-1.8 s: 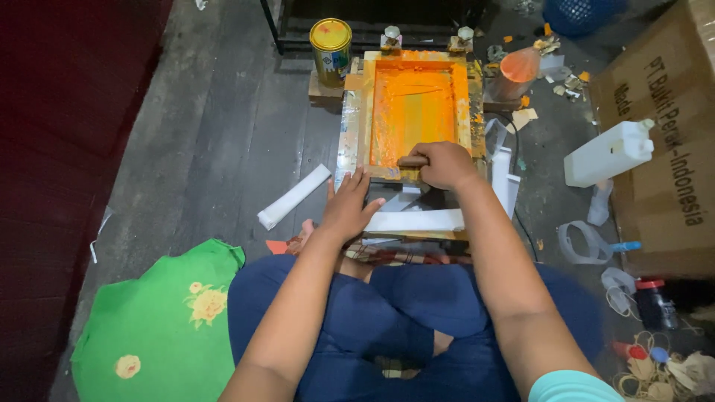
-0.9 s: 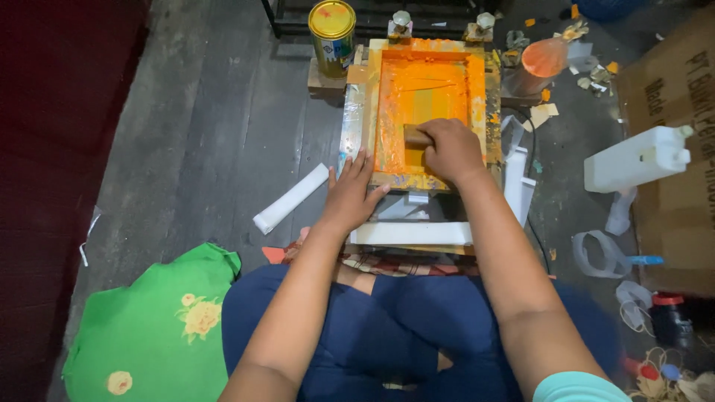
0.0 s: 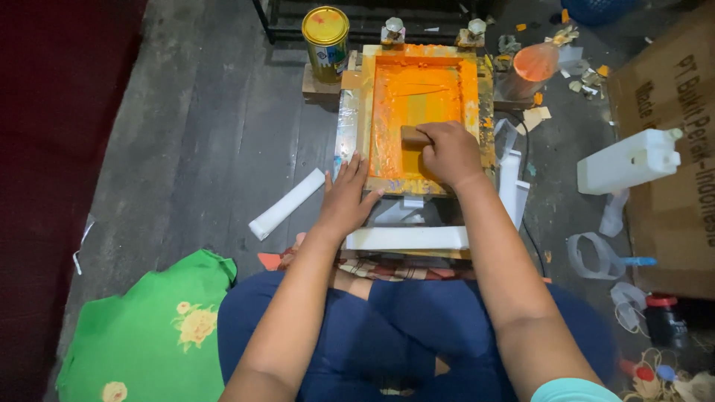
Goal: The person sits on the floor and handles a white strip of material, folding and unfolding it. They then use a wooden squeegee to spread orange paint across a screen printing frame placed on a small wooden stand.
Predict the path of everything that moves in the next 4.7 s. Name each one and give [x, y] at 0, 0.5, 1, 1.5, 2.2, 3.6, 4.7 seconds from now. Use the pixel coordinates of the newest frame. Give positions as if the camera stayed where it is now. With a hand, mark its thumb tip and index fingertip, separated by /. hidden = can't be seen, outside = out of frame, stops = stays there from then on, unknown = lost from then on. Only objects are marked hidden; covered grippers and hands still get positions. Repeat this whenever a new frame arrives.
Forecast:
wooden squeegee: [419, 136] [418, 162] [421, 155] [418, 139] [422, 161] [421, 144] [419, 147]
left hand: [383, 189]/[366, 161] [380, 203]/[365, 172] [383, 203]/[366, 173] [386, 191]/[368, 161] [383, 205]/[367, 177] [384, 190]/[369, 163] [382, 196]/[366, 169]
right hand: [430, 146]/[419, 130] [426, 171]/[415, 156] [430, 161]/[418, 151] [427, 151]/[416, 134] [432, 167]/[421, 160] [432, 150]/[421, 137] [428, 159]/[418, 143]

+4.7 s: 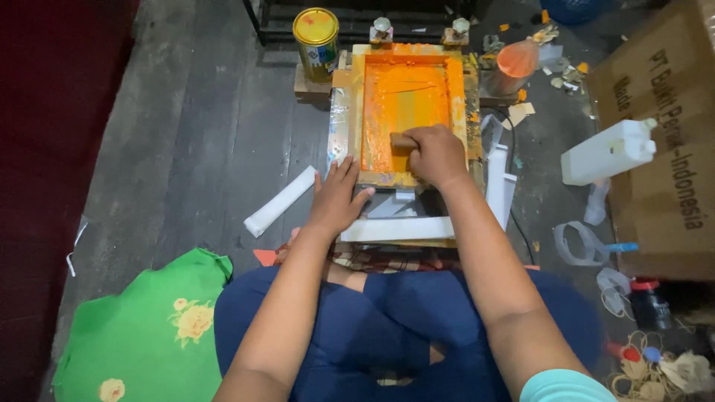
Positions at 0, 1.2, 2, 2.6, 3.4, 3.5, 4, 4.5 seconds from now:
wooden squeegee: [408, 141] [475, 181] [454, 172] [451, 171] [480, 124] [480, 121] [477, 119] [464, 144]
orange-inked screen printing frame: [407, 115] [407, 115] [408, 116] [408, 116] [415, 95] [416, 93] [413, 93] [411, 106]
translucent white strip: [406, 194] [406, 194] [406, 194] [406, 194] [407, 162] [407, 162] [406, 167] [385, 216]
left hand: [373, 188]/[357, 163] [366, 204]/[350, 181] [354, 188]/[343, 175] [350, 189]/[342, 180] [402, 199]/[409, 189] [401, 201]/[408, 189] [388, 205]/[388, 201] [331, 217]/[339, 207]
right hand: [417, 152]/[407, 137] [485, 196]/[471, 167] [441, 192]/[445, 152] [441, 189]/[440, 155] [451, 153]/[463, 125] [452, 151]/[464, 124] [451, 152]/[464, 123] [448, 172]/[460, 136]

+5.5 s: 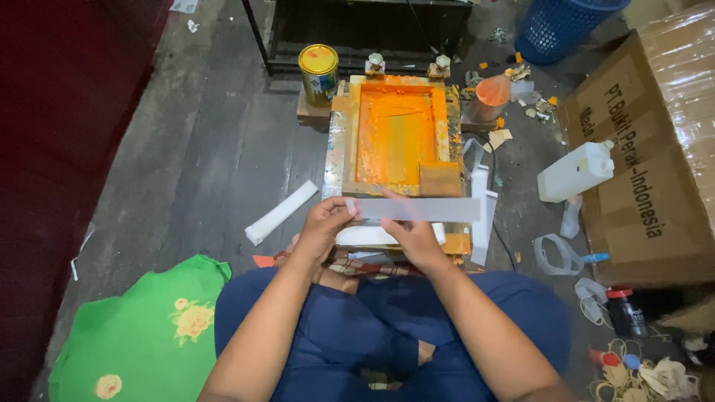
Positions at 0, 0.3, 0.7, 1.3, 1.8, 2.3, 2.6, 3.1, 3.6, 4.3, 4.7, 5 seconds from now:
translucent white strip: [416, 209] [411, 223] [415, 213] [399, 206] [392, 202] [387, 198] [383, 195] [356, 210] [365, 206] [386, 188] stops
left hand: [356, 210]/[355, 203] [369, 225]/[369, 212] [355, 220]/[356, 208] [338, 211]/[339, 201] [335, 205]/[333, 196] [332, 202]/[331, 191] [330, 201]/[337, 189] [374, 211]/[383, 195] [358, 205]/[366, 194] [332, 190]/[328, 184] stops
right hand: [381, 219]/[386, 185] [374, 221]/[365, 206] [392, 211]/[382, 200] [429, 200]/[421, 189] [444, 200]/[435, 191] [442, 198]/[434, 187] [438, 196]/[430, 185] [403, 217]/[402, 208] [417, 205]/[419, 201] [437, 189]/[442, 183] stops

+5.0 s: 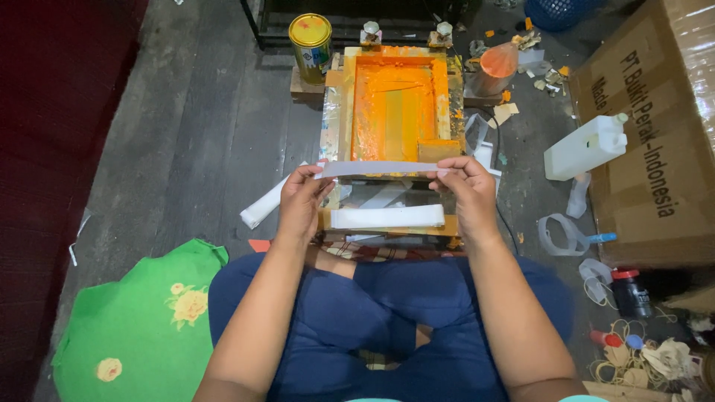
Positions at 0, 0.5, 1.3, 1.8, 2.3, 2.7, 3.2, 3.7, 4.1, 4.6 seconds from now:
translucent white strip: [381, 168] [386, 172] [393, 171] [392, 174] [394, 172] [398, 177] [404, 178] [429, 195] stops
left hand: [324, 176]/[319, 171] [320, 181]/[324, 170] [333, 179]/[326, 164] [334, 180]/[327, 165] [333, 180]/[328, 166] [337, 182]/[332, 167] [340, 184]/[335, 169] [362, 207]/[365, 185] [365, 220]/[371, 195] [367, 217]/[375, 197]
right hand: [440, 171]/[440, 164] [446, 167]/[447, 166] [439, 172]/[451, 154] [443, 173]/[452, 161] [447, 168]/[446, 153] [423, 181]/[421, 161] [420, 184]/[416, 163] [397, 195]/[392, 178] [387, 200]/[380, 187] [388, 198]/[381, 185]

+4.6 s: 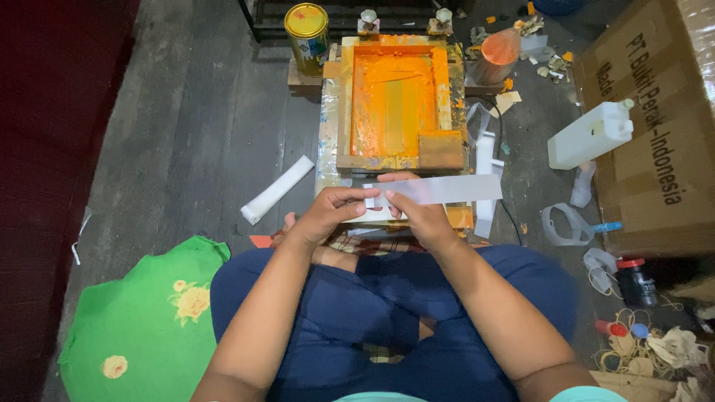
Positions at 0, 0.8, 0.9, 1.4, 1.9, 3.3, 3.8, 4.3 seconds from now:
translucent white strip: [433, 190] [415, 186] [409, 185] [395, 178] [378, 170] [386, 170] [388, 168] [391, 164]
left hand: [367, 211]/[374, 190] [352, 185]/[349, 178] [349, 181]/[345, 175] [337, 173]/[331, 167] [324, 167]/[311, 153] [329, 170]/[329, 161] [334, 172]/[331, 161] [337, 175]/[335, 165]
right hand: [388, 191]/[381, 178] [398, 184]/[391, 169] [400, 183]/[393, 168] [408, 179]/[401, 162] [422, 169]/[418, 153] [428, 168]/[426, 152] [432, 163]/[432, 147] [433, 165]/[434, 149]

